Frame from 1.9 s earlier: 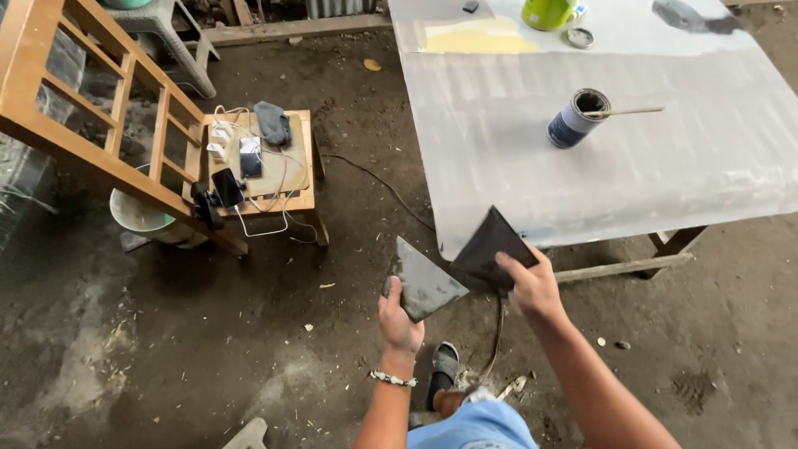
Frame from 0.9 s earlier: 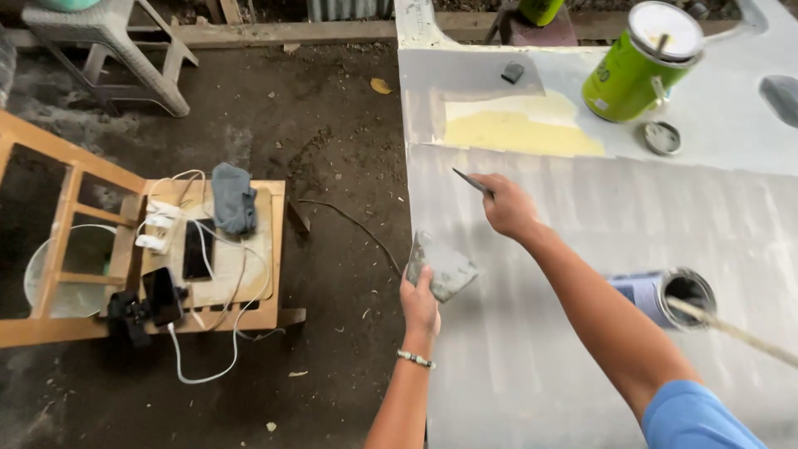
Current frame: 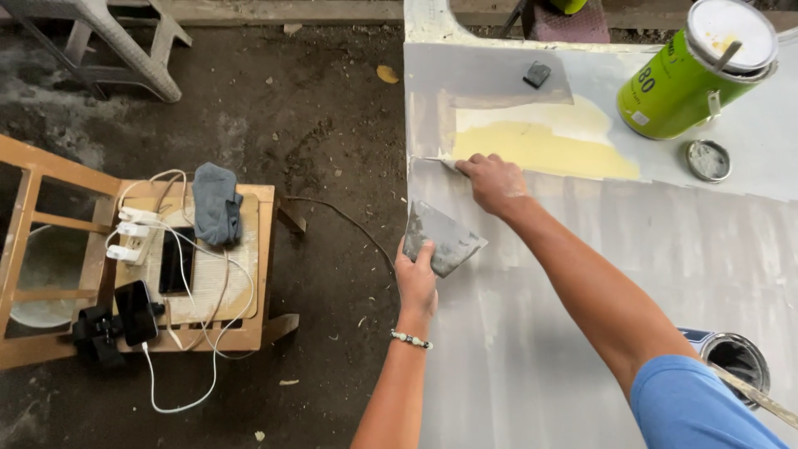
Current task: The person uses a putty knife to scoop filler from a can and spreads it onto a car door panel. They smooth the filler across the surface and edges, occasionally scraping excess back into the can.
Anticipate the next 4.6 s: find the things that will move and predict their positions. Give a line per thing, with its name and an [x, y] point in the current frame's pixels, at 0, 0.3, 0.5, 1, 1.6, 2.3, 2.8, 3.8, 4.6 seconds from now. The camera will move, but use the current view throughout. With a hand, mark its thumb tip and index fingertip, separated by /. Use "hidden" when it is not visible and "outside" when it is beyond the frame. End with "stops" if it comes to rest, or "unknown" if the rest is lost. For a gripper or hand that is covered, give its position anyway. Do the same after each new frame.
light gray metal putty scraper: [440, 239] [439, 245] [441, 256] [440, 293] [442, 351] [449, 438] outside outside outside
dark metal putty scraper: [446, 162] [457, 175] [457, 186] [466, 219] [477, 285] [484, 387] outside outside outside
left hand: [428, 242]/[426, 229] [427, 249]/[425, 235] [430, 259]/[427, 245] [428, 297]/[427, 281] [429, 358]/[428, 337] [437, 444]/[435, 418] outside outside outside
right hand: [480, 176]/[459, 165] [477, 184]/[458, 174] [479, 199]/[461, 186] [490, 232]/[469, 219] [503, 299]/[479, 281] [508, 406]/[486, 381] outside outside outside

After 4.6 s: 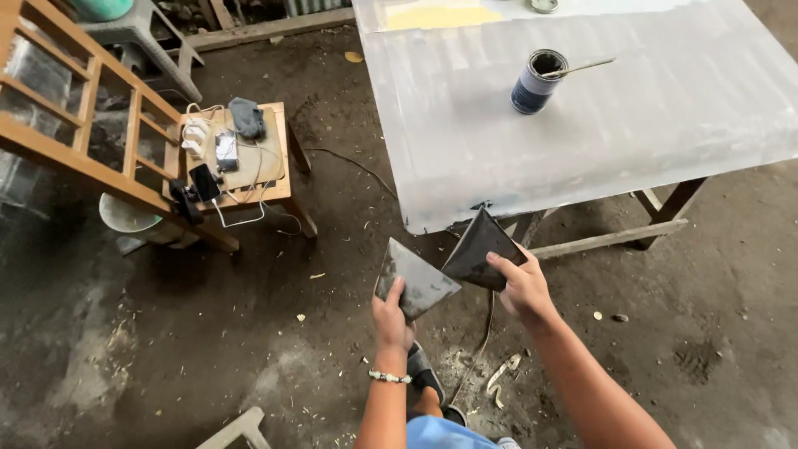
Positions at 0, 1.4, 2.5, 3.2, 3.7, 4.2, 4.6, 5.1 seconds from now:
light gray metal putty scraper: [415, 279] [355, 74] [346, 111] [366, 100] [365, 104] [366, 128] [376, 177] [398, 229]
dark metal putty scraper: [481, 253] [371, 27] [373, 48] [380, 69] [386, 100] [398, 140] [404, 170] [416, 202]
left hand: [398, 279]/[398, 269] [349, 77]/[347, 72] [340, 116]/[338, 116] [360, 107]/[360, 101] [359, 112]/[358, 107] [358, 136]/[356, 129] [365, 183]/[360, 175] [387, 235]/[386, 228]
right hand: [492, 258]/[487, 243] [387, 32]/[373, 27] [388, 47]/[375, 49] [393, 71]/[381, 68] [398, 103]/[385, 98] [408, 148]/[396, 139] [417, 178]/[403, 169] [425, 219]/[411, 205]

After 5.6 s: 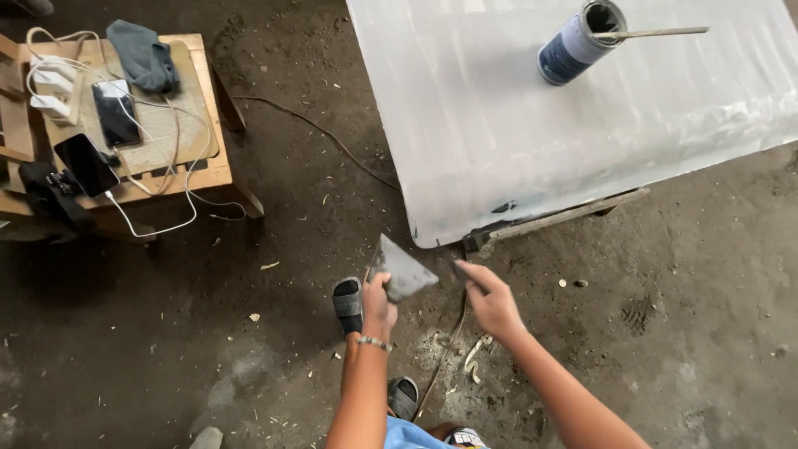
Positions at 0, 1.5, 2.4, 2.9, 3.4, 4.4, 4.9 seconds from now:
light gray metal putty scraper: [403, 271] [393, 193] [349, 53] outside [370, 129] [339, 5] [340, 51]
dark metal putty scraper: [468, 274] [460, 176] [445, 134] [448, 137] [446, 143] [457, 147] [450, 132]
left hand: [388, 275]/[387, 267] [382, 185]/[383, 192] [338, 47]/[344, 55] outside [355, 122]/[361, 126] outside/[323, 12] [321, 43]/[327, 45]
right hand: [470, 287]/[453, 268] [472, 168]/[467, 166] [455, 126]/[454, 123] [459, 129]/[455, 128] [458, 132]/[459, 133] [468, 138]/[470, 137] [461, 126]/[459, 121]

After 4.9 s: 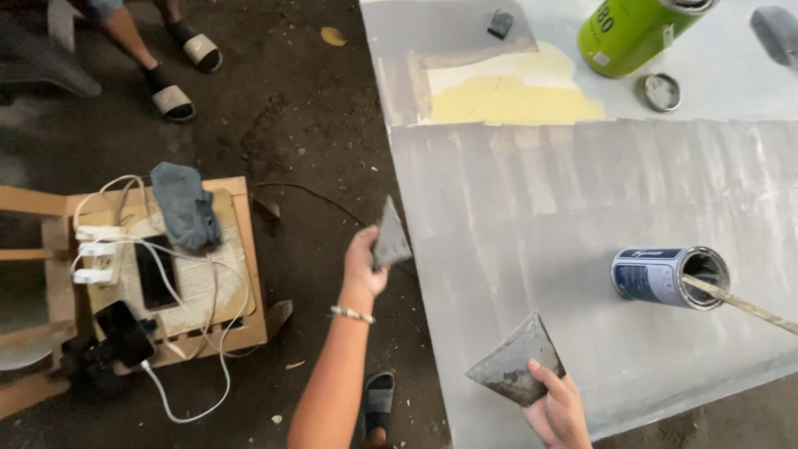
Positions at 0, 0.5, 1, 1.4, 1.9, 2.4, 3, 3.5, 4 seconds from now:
light gray metal putty scraper: [391, 237] [420, 357] outside outside outside outside outside outside outside
dark metal putty scraper: [519, 363] [531, 394] outside outside outside outside outside outside outside
left hand: [371, 229]/[376, 230] [390, 349]/[385, 339] outside outside outside outside outside outside outside
right hand: [535, 367]/[528, 341] [552, 395]/[536, 366] outside outside outside outside outside outside outside

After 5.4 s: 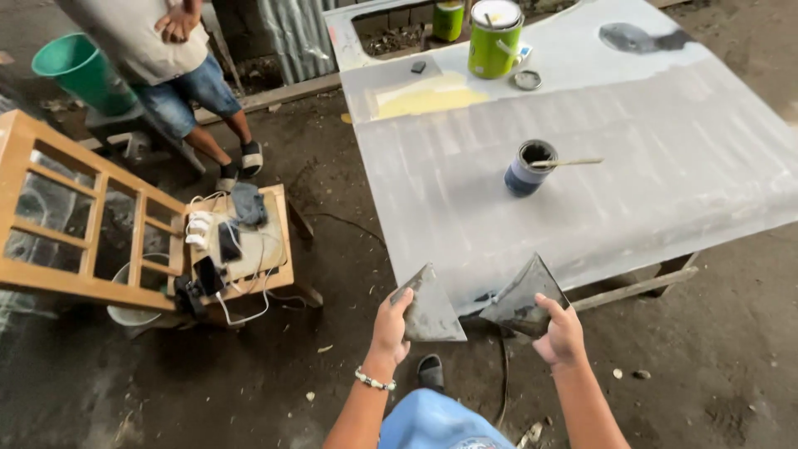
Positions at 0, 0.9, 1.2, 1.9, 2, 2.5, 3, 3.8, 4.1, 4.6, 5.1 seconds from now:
light gray metal putty scraper: [429, 309] [409, 231] [411, 210] [412, 190] [406, 184] [342, 191] [340, 206] [323, 165] [319, 166] [319, 165] [335, 201]
dark metal putty scraper: [526, 299] [477, 206] [467, 200] [451, 198] [441, 211] [403, 184] [359, 129] [363, 176] [371, 167] [373, 157] [387, 214]
left hand: [410, 291]/[418, 291] [395, 223]/[399, 221] [397, 203]/[399, 204] [398, 185]/[401, 184] [392, 179]/[393, 177] [327, 185]/[334, 185] [325, 200]/[333, 200] [309, 164]/[316, 169] [304, 165]/[312, 176] [302, 165]/[309, 168] [314, 200]/[307, 204]
right hand: [541, 299]/[536, 291] [487, 204]/[487, 190] [474, 203]/[470, 193] [456, 201]/[450, 200] [449, 210]/[440, 204] [404, 175]/[408, 176] [371, 133]/[362, 127] [367, 169]/[369, 175] [375, 161]/[376, 167] [382, 152]/[377, 154] [396, 206]/[390, 211]

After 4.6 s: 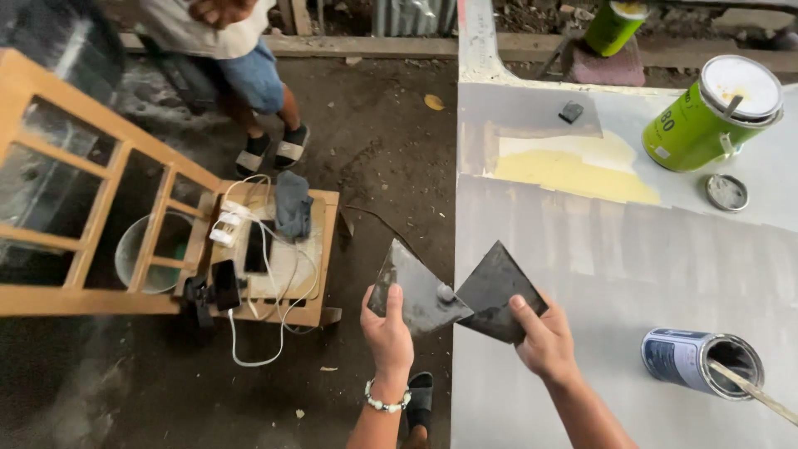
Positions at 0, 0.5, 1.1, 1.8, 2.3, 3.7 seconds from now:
light gray metal putty scraper: [416, 292] [448, 427] outside outside [426, 373] [427, 254]
dark metal putty scraper: [499, 296] [516, 443] [545, 434] [602, 406] [525, 334] [465, 189]
left hand: [393, 289]/[401, 288] [417, 429]/[399, 409] outside outside/[454, 434] [397, 369]/[405, 360] [412, 251]/[415, 242]
right hand: [519, 299]/[505, 289] [540, 448]/[518, 429] [567, 421]/[538, 408] [645, 399]/[633, 392] [539, 327]/[539, 315] [475, 207]/[460, 190]

